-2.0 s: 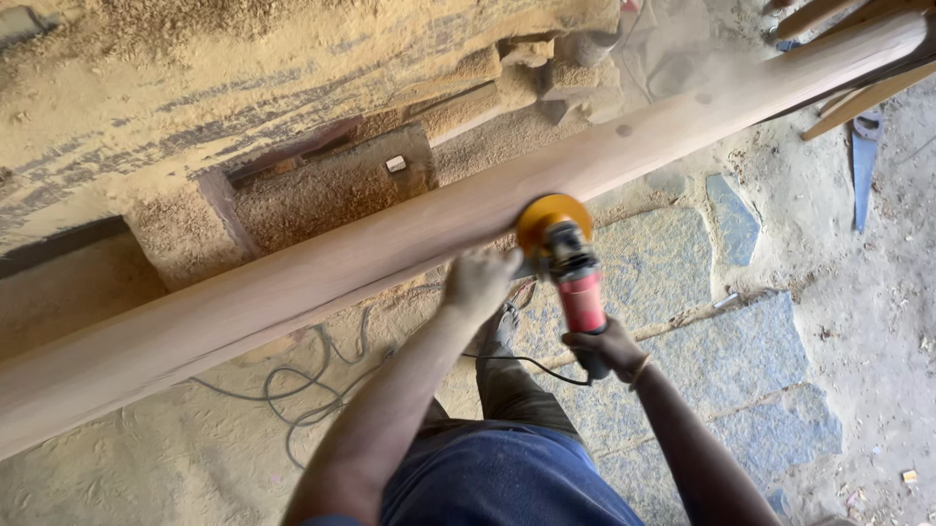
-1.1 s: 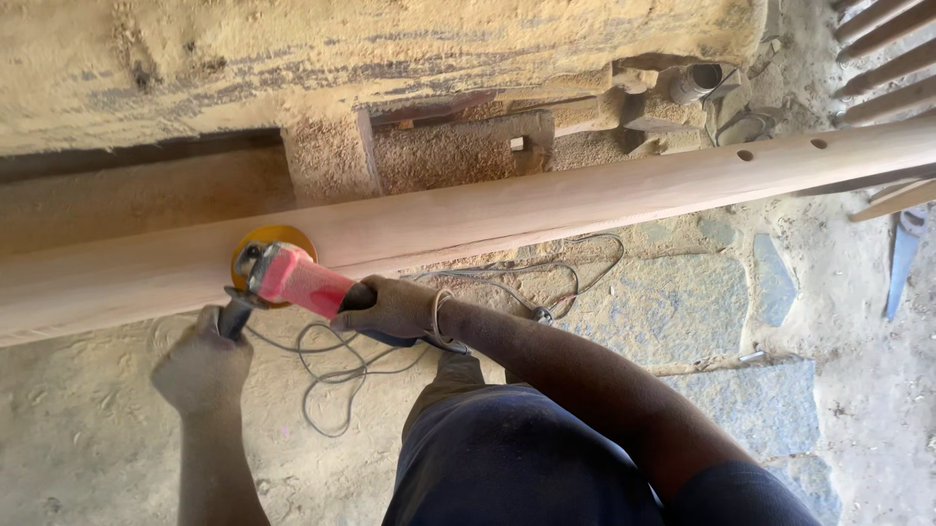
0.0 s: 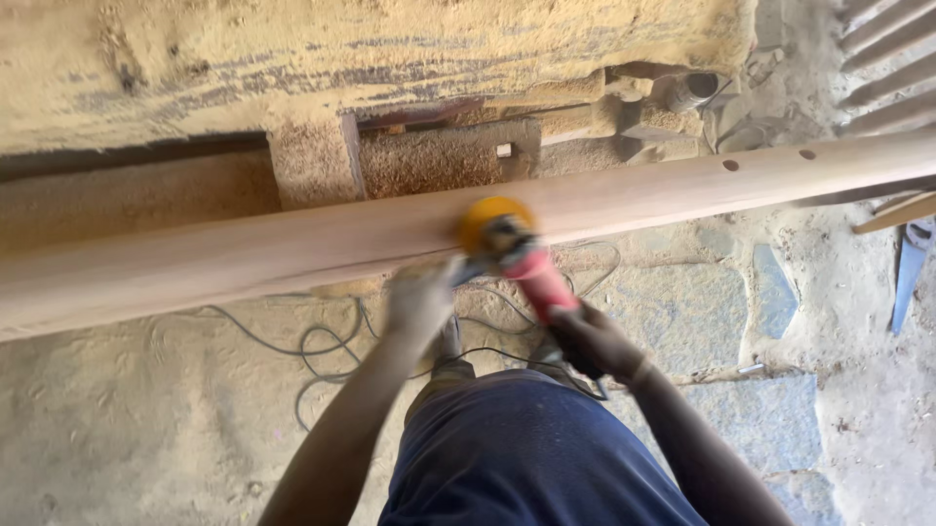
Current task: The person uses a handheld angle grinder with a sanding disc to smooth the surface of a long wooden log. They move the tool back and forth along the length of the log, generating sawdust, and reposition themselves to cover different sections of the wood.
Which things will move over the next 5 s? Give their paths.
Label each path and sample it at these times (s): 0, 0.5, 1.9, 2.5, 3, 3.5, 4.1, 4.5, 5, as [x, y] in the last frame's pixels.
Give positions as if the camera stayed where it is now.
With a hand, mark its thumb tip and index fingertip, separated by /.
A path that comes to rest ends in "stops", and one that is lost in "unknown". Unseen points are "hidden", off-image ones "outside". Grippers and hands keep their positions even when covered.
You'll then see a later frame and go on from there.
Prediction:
red angle grinder with yellow disc: [526, 269] [302, 274] [446, 280] [624, 224] [802, 413] [855, 431] [768, 384] [757, 389] [606, 315]
long wooden log: [439, 228] [439, 228] [439, 228] [439, 228] [439, 228] [470, 263] [450, 259] [438, 269] [326, 282]
left hand: [444, 276]/[456, 257] [262, 319]/[252, 318] [374, 302]/[351, 272] [351, 395]/[324, 370] [440, 287]/[445, 284] [415, 279]/[432, 259] [350, 292]/[371, 269] [343, 319]/[369, 296] [524, 336]/[511, 303]
right hand: [556, 312]/[551, 308] [360, 333]/[376, 280] [486, 343]/[486, 300] [600, 256]/[611, 248] [767, 403]/[748, 415] [819, 438]/[785, 429] [731, 415]/[706, 408] [716, 419]/[703, 411] [605, 378]/[616, 341]

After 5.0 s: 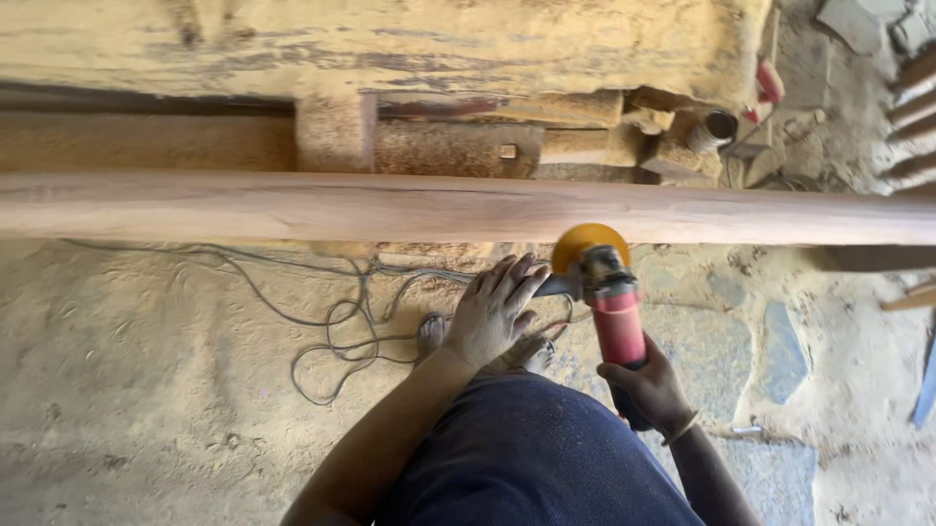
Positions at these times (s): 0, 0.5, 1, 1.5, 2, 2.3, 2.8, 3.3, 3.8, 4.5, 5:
red angle grinder with yellow disc: [611, 307] [479, 270] [602, 286] [752, 286] [585, 232] [486, 220] [232, 202] [578, 253] [627, 257] [287, 181] [662, 356]
left hand: [529, 304]/[526, 266] [417, 295]/[392, 283] [524, 286]/[512, 277] [670, 231]/[655, 232] [492, 211]/[493, 207] [397, 223]/[398, 212] [165, 243]/[153, 228] [487, 232]/[497, 214] [546, 208]/[545, 209] [208, 191]/[198, 192] [600, 272]/[598, 274]
right hand: [598, 368]/[614, 336] [506, 330]/[509, 277] [664, 326]/[638, 294] [791, 325]/[748, 333] [627, 257]/[602, 272] [523, 240]/[509, 236] [254, 205]/[262, 212] [617, 294]/[593, 284] [661, 285]/[624, 300] [309, 185]/[304, 229] [687, 397]/[640, 392]

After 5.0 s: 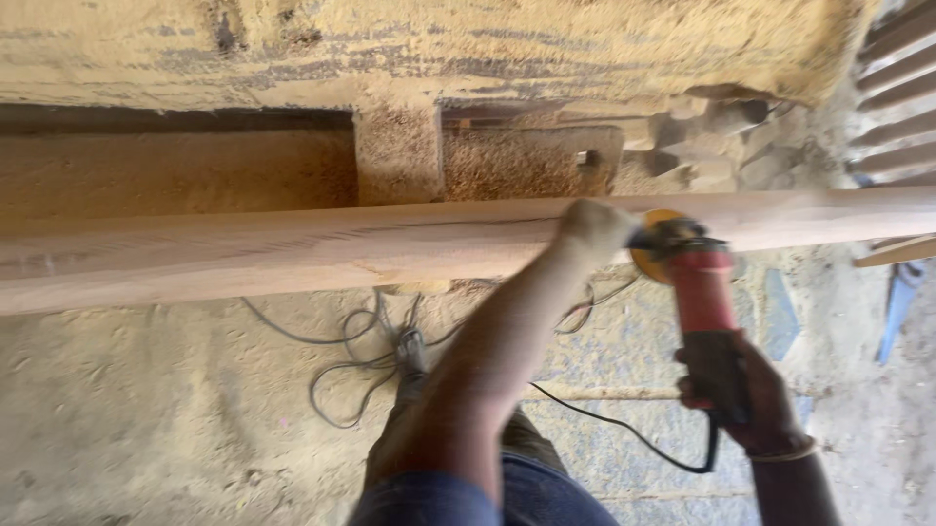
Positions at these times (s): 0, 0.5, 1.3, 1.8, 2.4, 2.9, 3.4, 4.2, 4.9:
red angle grinder with yellow disc: [699, 295] [427, 251] [540, 234] [578, 245] [247, 302] [538, 217] [660, 220] [344, 248] [741, 232]
left hand: [615, 230]/[613, 232] [348, 273]/[343, 261] [452, 233]/[465, 198] [507, 202]/[501, 219] [211, 364]/[189, 370] [463, 232]/[456, 226] [591, 180]/[586, 186] [291, 297]/[276, 301] [670, 187]/[667, 192]
right hand: [735, 328]/[687, 334] [477, 273]/[457, 259] [593, 266]/[565, 251] [607, 283]/[578, 288] [316, 310]/[298, 280] [584, 253]/[570, 225] [676, 261]/[645, 270] [401, 254]/[399, 261] [765, 261]/[727, 274]

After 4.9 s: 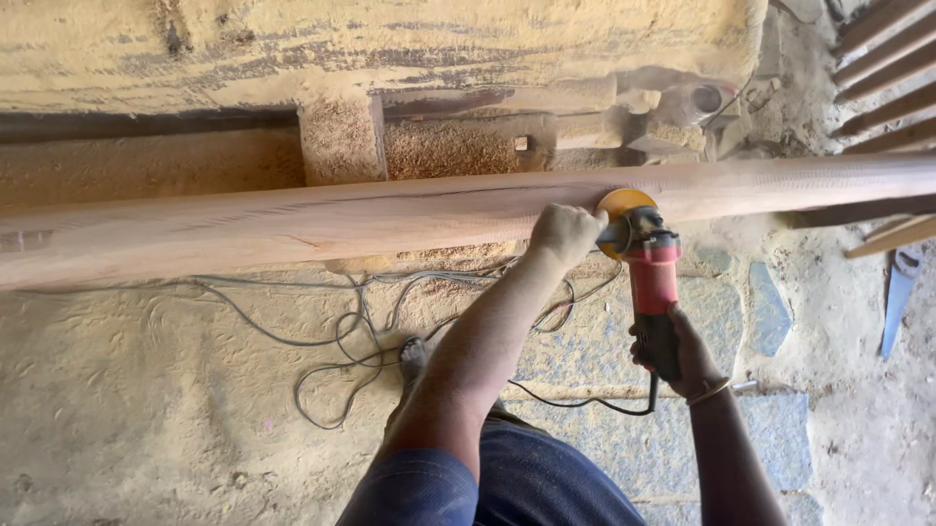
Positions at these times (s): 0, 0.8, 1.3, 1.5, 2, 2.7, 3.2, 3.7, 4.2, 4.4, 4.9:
red angle grinder with yellow disc: [649, 272] [360, 248] [605, 236] [677, 234] [620, 223] [473, 195] [829, 264] [478, 254] [449, 258] [617, 257] [726, 261]
left hand: [580, 218]/[578, 222] [298, 282]/[285, 290] [511, 226]/[511, 217] [590, 198]/[583, 209] [534, 197]/[529, 201] [389, 187]/[380, 194] [724, 211]/[720, 209] [411, 265]/[411, 245] [393, 279]/[382, 284] [533, 263]/[527, 259] [638, 241]/[635, 235]
right hand: [670, 306]/[636, 316] [420, 270]/[416, 258] [657, 272]/[628, 259] [721, 278]/[692, 279] [660, 252]/[640, 265] [515, 211]/[495, 225] [875, 313]/[815, 321] [515, 286]/[506, 271] [504, 289]/[501, 268] [670, 297]/[653, 275] [777, 302]/[748, 289]

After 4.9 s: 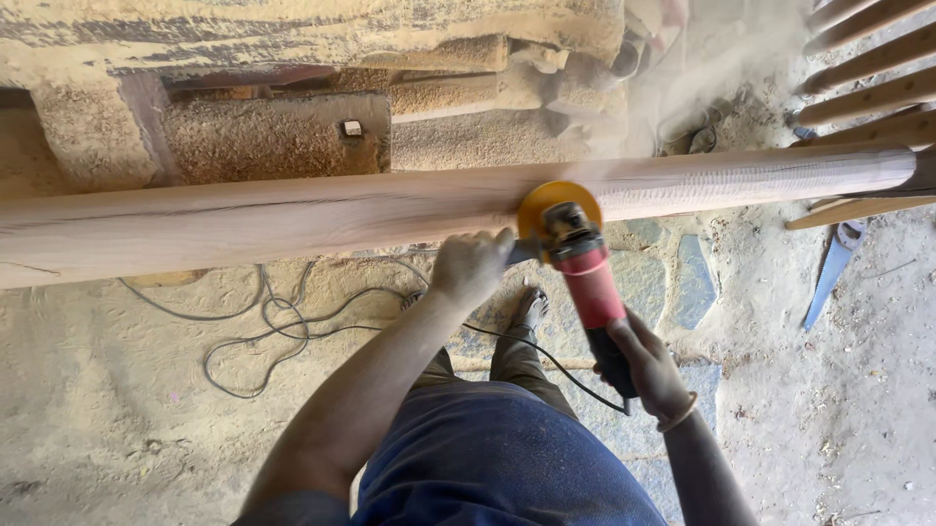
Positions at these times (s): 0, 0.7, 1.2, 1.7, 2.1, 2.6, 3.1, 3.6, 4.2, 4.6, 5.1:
red angle grinder with yellow disc: [582, 273] [494, 242] [299, 224] [664, 273] [589, 238] [130, 157] [450, 187] [555, 219] [145, 270] [403, 262] [496, 273]
left hand: [502, 243]/[500, 236] [411, 214]/[412, 218] [228, 243]/[216, 239] [583, 216]/[572, 222] [502, 195]/[502, 198] [36, 191]/[34, 170] [365, 165]/[359, 162] [486, 170]/[484, 175] [130, 321]/[113, 322] [340, 283]/[336, 279] [427, 275]/[428, 263]
right hand: [617, 323]/[603, 304] [525, 293]/[519, 280] [339, 263]/[345, 254] [698, 329]/[659, 334] [629, 283]/[590, 289] [159, 166]/[172, 216] [488, 215]/[460, 235] [583, 255]/[555, 268] [198, 285]/[226, 274] [438, 318]/[451, 290] [513, 323]/[521, 311]

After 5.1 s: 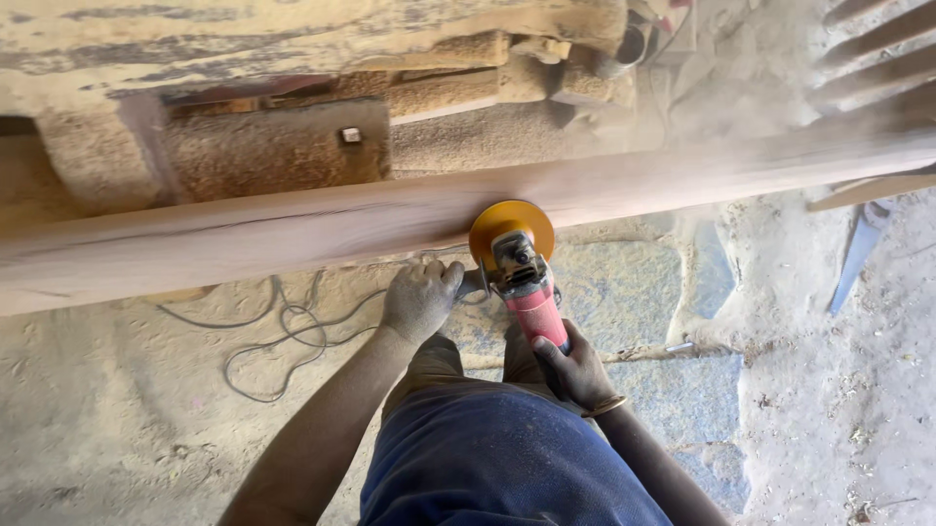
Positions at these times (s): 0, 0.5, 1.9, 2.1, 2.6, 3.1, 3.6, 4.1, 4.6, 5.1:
red angle grinder with yellow disc: [524, 285] [658, 307] [615, 299] [663, 295] [380, 264] [364, 235] [574, 246] [637, 279] [314, 264] [572, 311]
left hand: [449, 281]/[451, 269] [600, 253]/[593, 255] [555, 264]/[544, 267] [592, 248]/[600, 243] [328, 282]/[322, 276] [318, 256]/[307, 255] [500, 235]/[499, 225] [553, 244]/[571, 231] [257, 298]/[248, 299] [496, 308]/[492, 300]
right hand: [539, 340]/[547, 327] [656, 348]/[624, 357] [611, 351]/[605, 347] [649, 336]/[626, 338] [409, 318]/[436, 295] [402, 282]/[425, 270] [596, 300]/[591, 297] [645, 330]/[631, 336] [353, 315]/[383, 297] [593, 375]/[602, 363]

